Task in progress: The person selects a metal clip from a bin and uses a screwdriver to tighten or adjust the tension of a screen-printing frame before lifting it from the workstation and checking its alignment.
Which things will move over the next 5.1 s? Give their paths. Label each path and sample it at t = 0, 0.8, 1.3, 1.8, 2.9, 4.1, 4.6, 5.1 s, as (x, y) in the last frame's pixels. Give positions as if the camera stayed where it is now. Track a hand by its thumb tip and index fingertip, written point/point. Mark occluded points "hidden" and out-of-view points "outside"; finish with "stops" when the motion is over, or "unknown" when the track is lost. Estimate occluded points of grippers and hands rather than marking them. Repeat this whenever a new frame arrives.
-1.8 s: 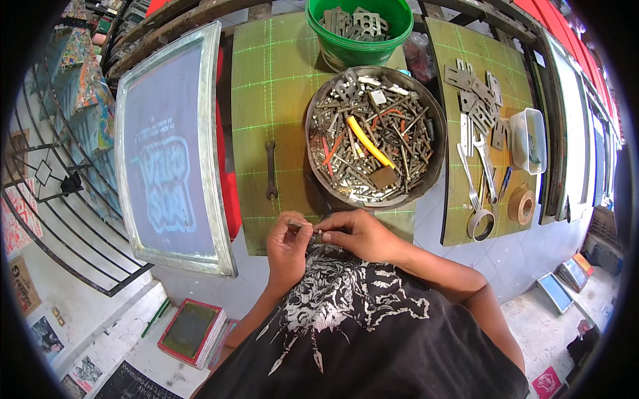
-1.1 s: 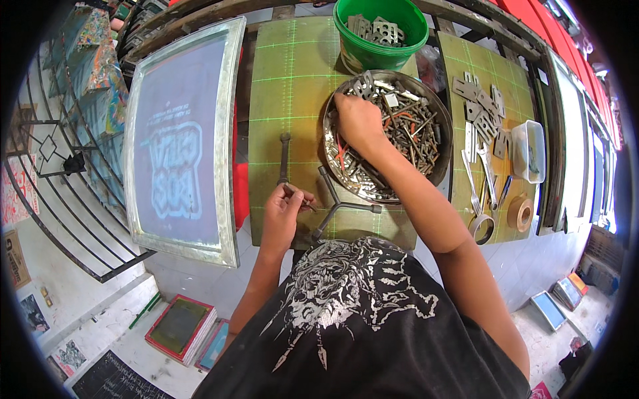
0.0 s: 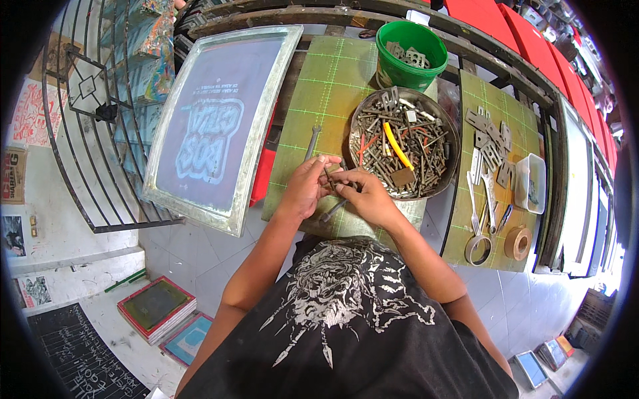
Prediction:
long metal bolt: (334, 183) (366, 206) (197, 244) (136, 242) (133, 121) (215, 48) stops
short dark bolt: (329, 177) (341, 99) (244, 135) hidden hidden hidden hidden hidden
left hand: (319, 157)/(337, 160) (342, 115)/(333, 104) (206, 254)/(200, 244) (137, 241)/(136, 240) (131, 121)/(133, 120) (215, 45)/(218, 47) stops
right hand: (339, 186)/(333, 181) (358, 206)/(356, 197) (195, 247)/(188, 239) (139, 249)/(140, 240) (135, 126)/(132, 131) (189, 66)/(188, 69) (192, 63)/(190, 66) (196, 59)/(195, 62)

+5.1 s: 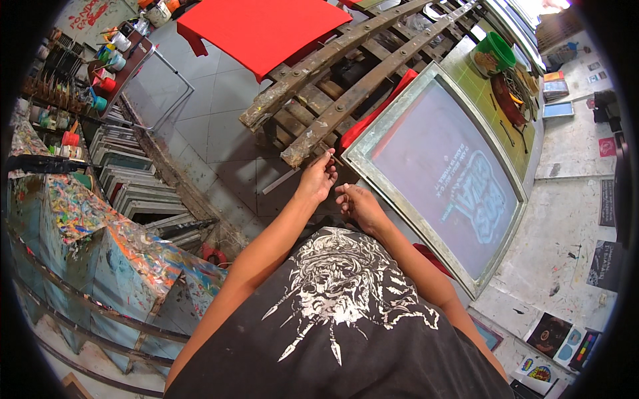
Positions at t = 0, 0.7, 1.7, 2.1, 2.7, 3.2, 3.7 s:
long metal bolt: (332, 156) (325, 173) (328, 175) (330, 175) (329, 175) (329, 171) (328, 169)
left hand: (327, 152)/(332, 150) (322, 173)/(329, 171) (326, 176)/(332, 173) stops

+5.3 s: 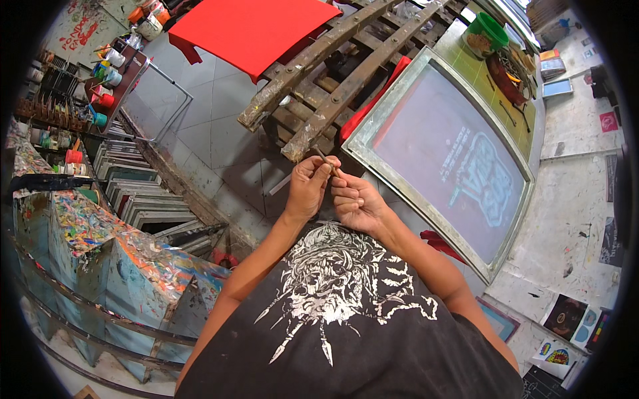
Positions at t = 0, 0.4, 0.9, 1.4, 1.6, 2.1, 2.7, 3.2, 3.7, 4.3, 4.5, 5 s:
long metal bolt: (326, 161) (328, 166) (325, 172) (324, 167) (326, 168) (321, 166) (322, 170) (324, 165) (324, 164) (327, 165) (326, 163) (328, 144)
left hand: (327, 165)/(332, 163) (330, 173)/(335, 168) (326, 177)/(331, 172) (326, 174)/(331, 172) (325, 173)/(331, 170) (321, 167)/(328, 166) (323, 172)/(326, 171) (327, 173)/(332, 170) (330, 173)/(335, 167) (330, 170)/(336, 165) (329, 165)/(335, 163) (329, 147)/(334, 146)
right hand: (342, 167)/(347, 182) (340, 183)/(345, 184) (345, 176)/(339, 198) (343, 174)/(338, 193) (343, 174)/(340, 200) (338, 179)/(345, 176) (342, 173)/(331, 192) (346, 170)/(334, 191) (348, 167)/(337, 192) (346, 172)/(342, 183) (346, 180)/(348, 187) (362, 206)/(365, 214)

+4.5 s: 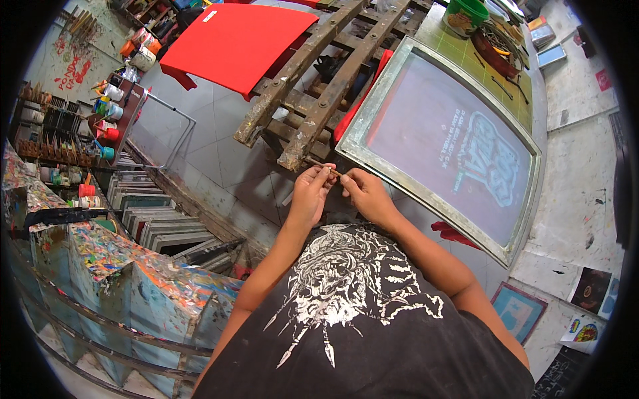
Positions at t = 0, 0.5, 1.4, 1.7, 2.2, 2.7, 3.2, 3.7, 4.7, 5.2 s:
long metal bolt: (323, 167) (325, 149) (327, 168) (325, 168) (325, 165) (324, 150) (325, 149) (327, 163) (329, 150) (331, 152)
left hand: (325, 168)/(331, 166) (327, 151)/(331, 149) (328, 171)/(334, 167) (328, 170)/(336, 169) (330, 170)/(336, 171) (327, 153)/(332, 155) (327, 153)/(333, 149) (330, 166)/(336, 166) (330, 154)/(336, 152) (331, 154)/(337, 152)
right hand: (343, 180)/(347, 187) (366, 204)/(371, 211) (341, 174)/(344, 180) (341, 168)/(340, 180) (340, 169)/(339, 186) (341, 178)/(343, 197) (342, 177)/(343, 190) (340, 167)/(336, 178) (344, 164)/(334, 180) (343, 163)/(336, 174)

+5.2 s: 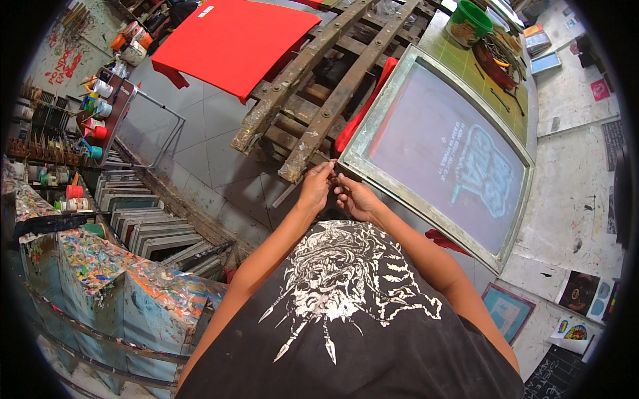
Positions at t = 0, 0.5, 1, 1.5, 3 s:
metal screen-printing frame: (446, 155) (446, 155) (446, 155) (451, 156) (457, 132)
long metal bolt: (329, 161) (327, 171) (323, 165) (323, 161) (362, 162)
left hand: (329, 163)/(335, 161) (330, 174)/(337, 175) (327, 167)/(332, 166) (324, 162)/(329, 159) (367, 163)/(382, 164)
right hand: (342, 173)/(335, 184) (338, 172)/(333, 185) (399, 200)/(399, 194) (465, 208)/(480, 199) (511, 226)/(503, 229)

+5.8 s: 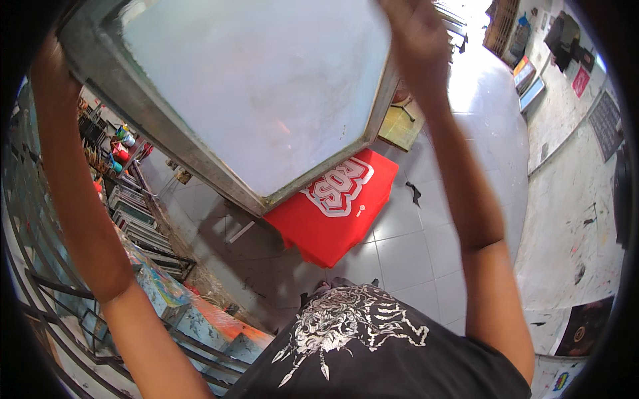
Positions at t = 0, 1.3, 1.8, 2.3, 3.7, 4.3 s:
metal screen-printing frame: (255, 85) (278, 60) (269, 78) (260, 100) (330, 174) (344, 164)
right hand: (360, 12)/outside outside unknown

